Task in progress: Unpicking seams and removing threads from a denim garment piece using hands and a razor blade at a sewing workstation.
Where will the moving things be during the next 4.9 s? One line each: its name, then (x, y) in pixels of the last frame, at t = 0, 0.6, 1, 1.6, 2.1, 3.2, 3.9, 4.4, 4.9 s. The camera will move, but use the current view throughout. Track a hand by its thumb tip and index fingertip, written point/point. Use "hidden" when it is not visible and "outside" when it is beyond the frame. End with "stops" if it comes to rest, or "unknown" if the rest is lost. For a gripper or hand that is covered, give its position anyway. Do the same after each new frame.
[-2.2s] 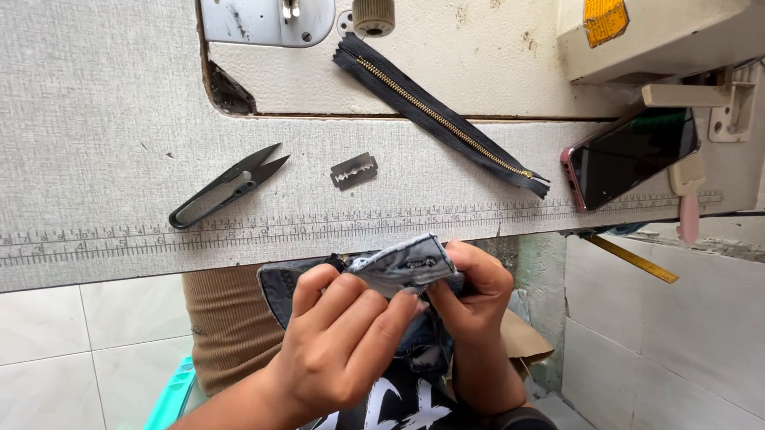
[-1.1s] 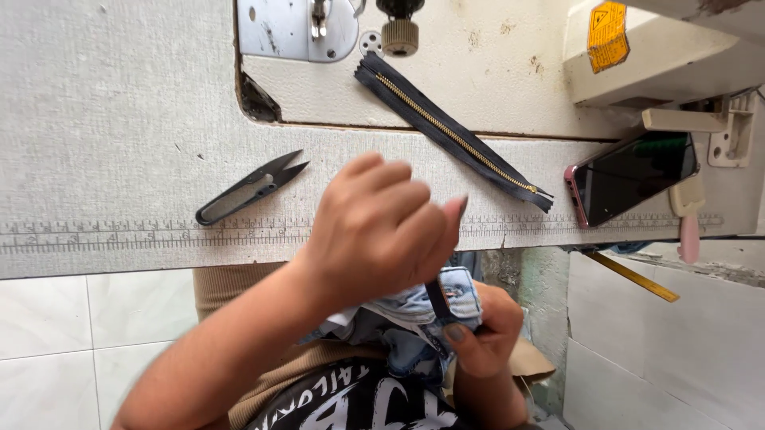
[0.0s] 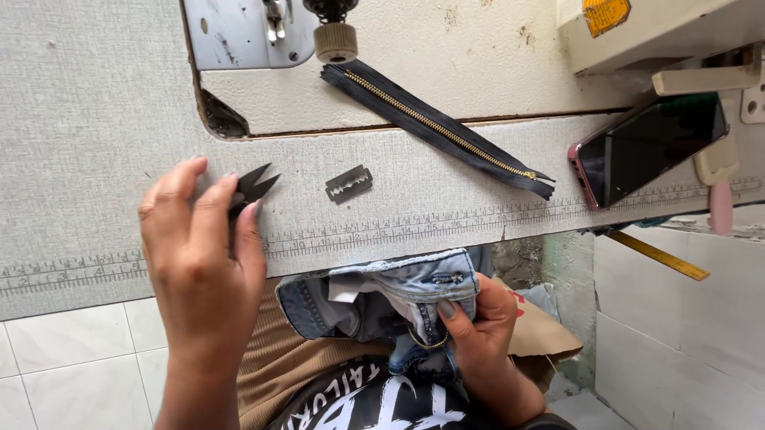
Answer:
light blue denim jeans: (392, 303) (395, 273) (393, 273) (394, 267) (405, 257) (407, 248) (407, 251) (418, 244) (411, 245)
black thread snips: (239, 195) hidden hidden hidden hidden (417, 304) (425, 295) (410, 306) (434, 296)
left hand: (247, 204)/(231, 179) (428, 332)/(419, 290) (421, 322)/(414, 289) (426, 310)/(419, 282) (433, 293)/(436, 282) (431, 301)/(423, 271) (430, 298)/(421, 279) (427, 291)/(422, 266) (440, 290)/(430, 271)
right hand: (442, 301)/(441, 297) (433, 284)/(424, 286) (433, 282)/(420, 289) (432, 269)/(424, 269) (447, 278)/(443, 272) (449, 263)/(443, 262) (441, 274)/(442, 278) (449, 262)/(448, 251) (445, 263)/(440, 262)

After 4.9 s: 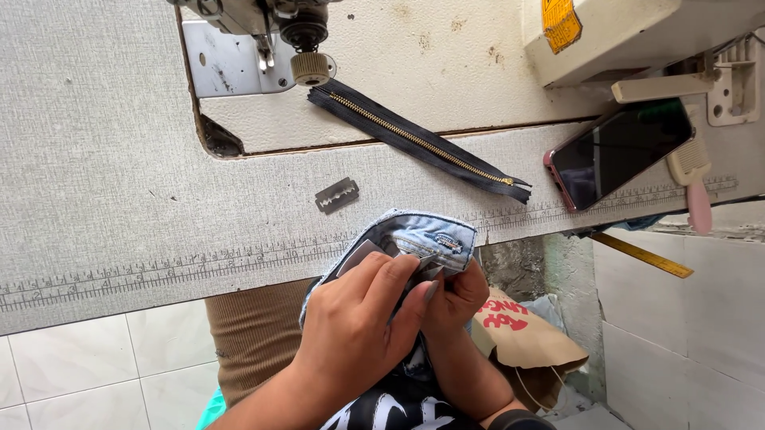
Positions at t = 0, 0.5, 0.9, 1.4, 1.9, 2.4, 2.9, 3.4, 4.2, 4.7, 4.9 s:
light blue denim jeans: (400, 246) (396, 244) (400, 240) (421, 253) (401, 245) (393, 252) (414, 242) (415, 291) (415, 259) (384, 256) (382, 256)
black thread snips: (412, 282) (420, 269) (429, 262) (428, 265) (427, 268) (425, 270) (378, 271) (413, 255) (395, 273) (412, 280) (410, 276)
left hand: (425, 283)/(415, 266) (432, 282)/(414, 279) (439, 272)/(424, 256) (415, 251)/(405, 248) (423, 284)/(420, 261) (429, 286)/(419, 265) (403, 262)/(389, 231) (406, 258)/(417, 236) (405, 278)/(406, 244) (412, 290)/(403, 262) (409, 289)/(402, 263)
right hand: (436, 265)/(432, 265) (428, 271)/(426, 273) (434, 263)/(428, 262) (419, 270)/(420, 278) (431, 266)/(430, 253) (418, 267)/(424, 281) (427, 254)/(425, 249) (421, 252)/(418, 252) (430, 253)/(427, 244) (431, 267)/(425, 258) (430, 266)/(424, 257)

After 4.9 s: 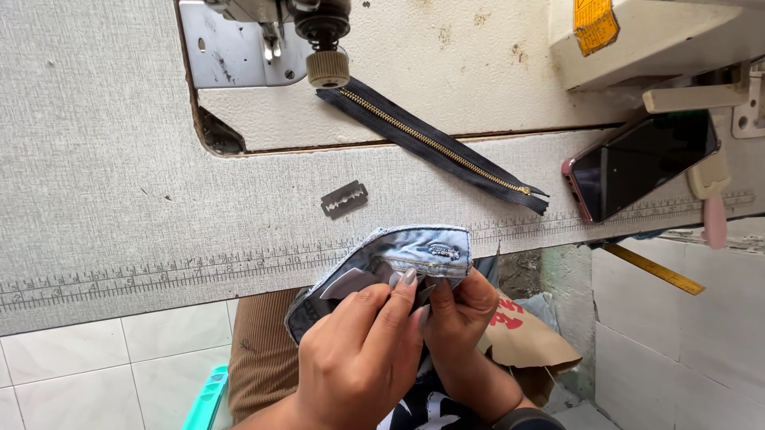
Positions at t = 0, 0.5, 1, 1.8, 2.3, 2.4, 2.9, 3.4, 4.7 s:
light blue denim jeans: (387, 268) (385, 265) (389, 266) (437, 294) (453, 303) (458, 307) (455, 309) (447, 316) (408, 272)
black thread snips: (418, 296) (403, 304) (433, 321) hidden hidden hidden hidden hidden (449, 303)
left hand: (417, 311)/(410, 282) (408, 309)/(409, 276) (429, 333)/(427, 302) (435, 294)/(432, 278) (454, 294)/(444, 270) (445, 286)/(443, 275) (449, 289)/(439, 232) (415, 291)/(402, 254) (449, 316)/(443, 283)
right hand: (435, 276)/(429, 267) (437, 279)/(433, 272) (411, 285)/(420, 272) (483, 264)/(482, 259) (494, 259)/(494, 261) (496, 262)/(496, 261) (531, 286)/(519, 278) (598, 237)/(616, 232) (465, 288)/(457, 284)

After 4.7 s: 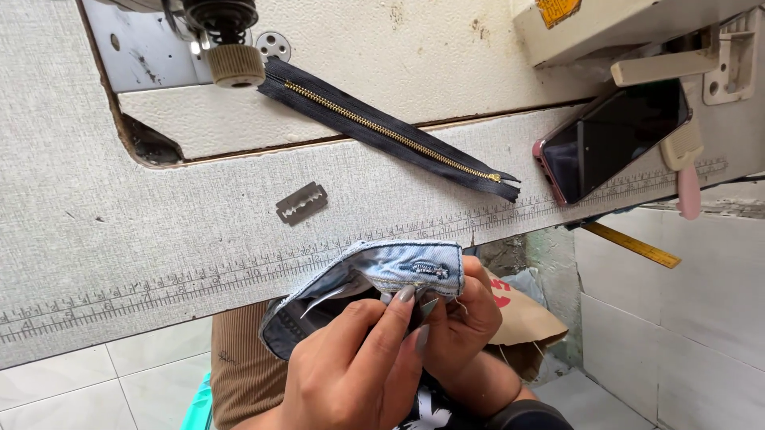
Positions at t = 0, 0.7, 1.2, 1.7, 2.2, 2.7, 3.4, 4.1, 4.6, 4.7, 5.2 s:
light blue denim jeans: (373, 282) (381, 268) (391, 257) (380, 263) (374, 266) (389, 253) (383, 258) (411, 267) (394, 285) (397, 285) (413, 309)
black thread snips: (415, 315) (428, 295) (422, 297) (419, 293) (415, 292) (415, 288) (414, 282) (411, 275) (319, 278) (346, 279) (357, 278)
left hand: (416, 329)/(407, 295) (428, 313)/(416, 285) (430, 311)/(417, 278) (425, 303)/(409, 275) (421, 305)/(405, 280) (410, 294)/(403, 285) (418, 298)/(401, 279) (428, 355)/(395, 279) (347, 277)/(322, 240) (406, 299)/(342, 211) (396, 284)/(381, 224)
right hand: (435, 293)/(428, 287) (444, 286)/(435, 288) (442, 271)/(434, 279) (437, 278)/(431, 265) (426, 298)/(429, 270) (434, 275)/(460, 252) (435, 272)/(432, 262) (432, 276)/(424, 272) (430, 275)/(424, 274) (430, 278)/(423, 275) (450, 281)/(442, 239)

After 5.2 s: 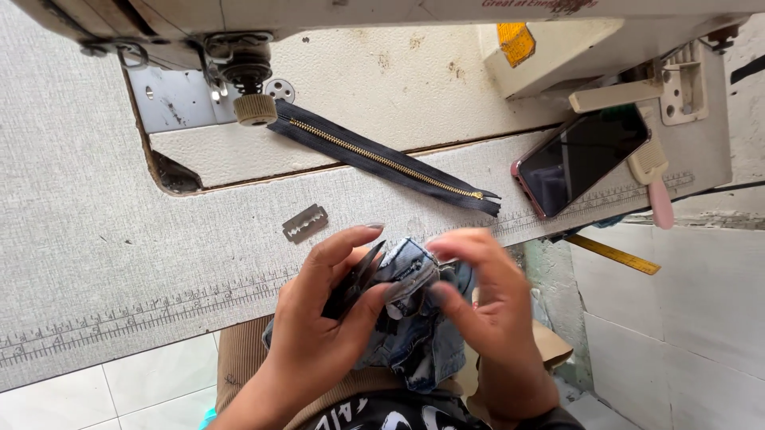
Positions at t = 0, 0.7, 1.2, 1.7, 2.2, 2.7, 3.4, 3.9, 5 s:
light blue denim jeans: (404, 311) (395, 304) (393, 305) (361, 289) (354, 292) (359, 288) (361, 294) (361, 284) (376, 334)
black thread snips: (354, 284) (392, 312) (359, 303) (371, 314) (374, 308) (380, 302) hidden hidden hidden
left hand: (388, 289)/(373, 236) (395, 323)/(385, 279) (386, 292)/(376, 259) (376, 326)/(360, 293) (372, 319)/(364, 300) (382, 311)/(373, 304) (391, 329)/(382, 315) (362, 309)/(382, 285) (391, 262)/(384, 285)
right hand: (436, 284)/(429, 248) (410, 301)/(421, 296) (401, 295)/(403, 300) (393, 295)/(394, 301) (395, 309)/(405, 307) (414, 295)/(414, 303) (412, 315)/(418, 313) (404, 303)/(406, 299) (436, 287)/(448, 280)

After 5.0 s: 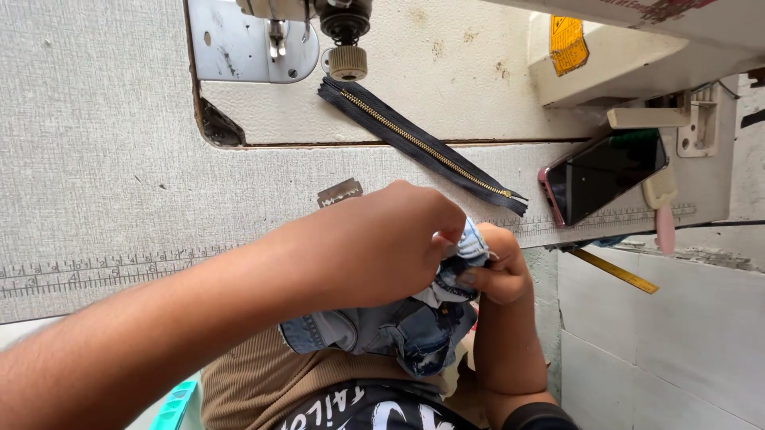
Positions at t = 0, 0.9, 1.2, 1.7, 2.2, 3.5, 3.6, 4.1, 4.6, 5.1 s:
light blue denim jeans: (404, 313) (407, 260) (408, 261) (399, 262) (399, 260) (431, 291) (432, 290) (433, 277) (436, 279) (432, 287)
black thread snips: hidden (421, 255) (423, 255) (419, 256) (415, 258) hidden hidden (376, 233) (384, 243) (391, 253)
left hand: (437, 241)/(427, 263) (426, 272)/(408, 276) (427, 270)/(415, 261) (420, 267)/(411, 261) (417, 269)/(404, 270) (430, 285)/(426, 262) (431, 279)/(427, 256) (447, 291)/(413, 242) (423, 246)/(411, 247) (421, 256)/(423, 256)
right hand: (463, 276)/(471, 272) (439, 241)/(438, 249) (437, 244)/(437, 256) (433, 252)/(430, 263) (428, 257)/(424, 262) (447, 264)/(446, 274) (448, 265)/(441, 271) (440, 262)/(426, 261) (435, 262)/(434, 272) (438, 267)/(439, 278)

